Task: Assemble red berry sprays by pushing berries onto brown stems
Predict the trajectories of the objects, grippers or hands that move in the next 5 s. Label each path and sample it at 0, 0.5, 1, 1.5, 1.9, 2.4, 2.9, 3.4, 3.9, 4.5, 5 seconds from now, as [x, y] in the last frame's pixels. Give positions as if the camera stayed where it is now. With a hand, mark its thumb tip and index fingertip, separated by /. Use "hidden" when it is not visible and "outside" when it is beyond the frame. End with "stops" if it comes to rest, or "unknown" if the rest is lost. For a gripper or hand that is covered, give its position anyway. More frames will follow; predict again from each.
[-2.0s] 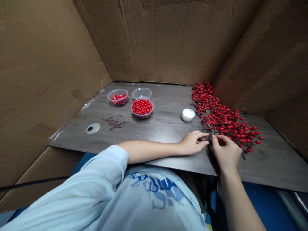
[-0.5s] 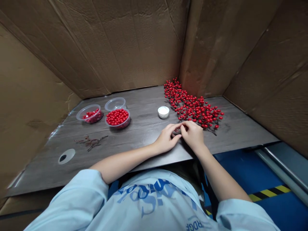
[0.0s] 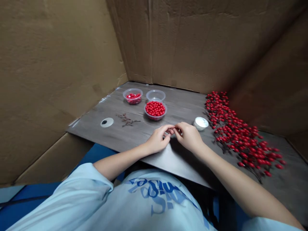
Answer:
bare brown stems: [127, 120] [127, 120] [127, 120] [129, 120] [129, 118] [129, 118] [130, 117] [131, 116] [132, 117] [133, 115] [132, 98]
left hand: [168, 136]/[175, 129] [114, 117]/[121, 114] [121, 119]/[121, 115] [121, 121]/[125, 121] [121, 121]/[124, 121] [121, 121]/[124, 121] [121, 121]/[124, 121] [124, 121]/[126, 121] [124, 121]/[127, 121] [132, 121]/[132, 118] [130, 102]/[130, 101]
right hand: [175, 130]/[175, 131] [134, 124]/[132, 117] [136, 126]/[133, 122] [131, 131]/[130, 124] [132, 130]/[128, 121] [134, 128]/[134, 127] [137, 123]/[136, 124] [136, 121]/[135, 121] [137, 120]/[136, 121] [134, 120]/[133, 119] [134, 119]/[130, 115]

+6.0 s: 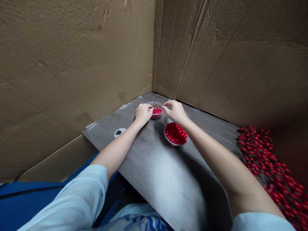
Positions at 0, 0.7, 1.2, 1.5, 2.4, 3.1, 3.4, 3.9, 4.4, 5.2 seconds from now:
clear tub full of red berries: [176, 134] [176, 134] [176, 134] [176, 134] [176, 134] [169, 133] [163, 129] [159, 126] stops
small white glue cup: [231, 170] [231, 170] [231, 170] [231, 170] [231, 170] [231, 170] [233, 173] [228, 168] [186, 152] [152, 144]
left hand: [153, 108]/[153, 108] [152, 108]/[151, 104] [163, 119]/[163, 115] [167, 124]/[168, 122] [166, 126]/[166, 124] [196, 158]/[199, 148] [189, 155]/[190, 144] [185, 154]/[184, 144] [165, 144]/[165, 142] [151, 146]/[147, 130]
right hand: [163, 107]/[161, 107] [171, 110]/[169, 110] [192, 123]/[190, 123] [193, 136]/[190, 133] [216, 173]/[210, 164] [251, 225]/[241, 217] [232, 186]/[244, 175] [222, 174]/[242, 154] [183, 160]/[192, 139] [150, 153]/[158, 141]

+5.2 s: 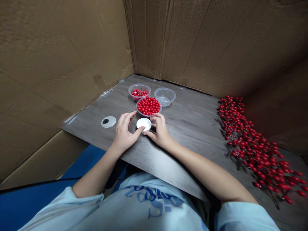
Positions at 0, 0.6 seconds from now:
left hand: [143, 127]/[136, 112] [145, 133]/[136, 110]
right hand: [143, 133]/[149, 121] [160, 106]/[159, 104]

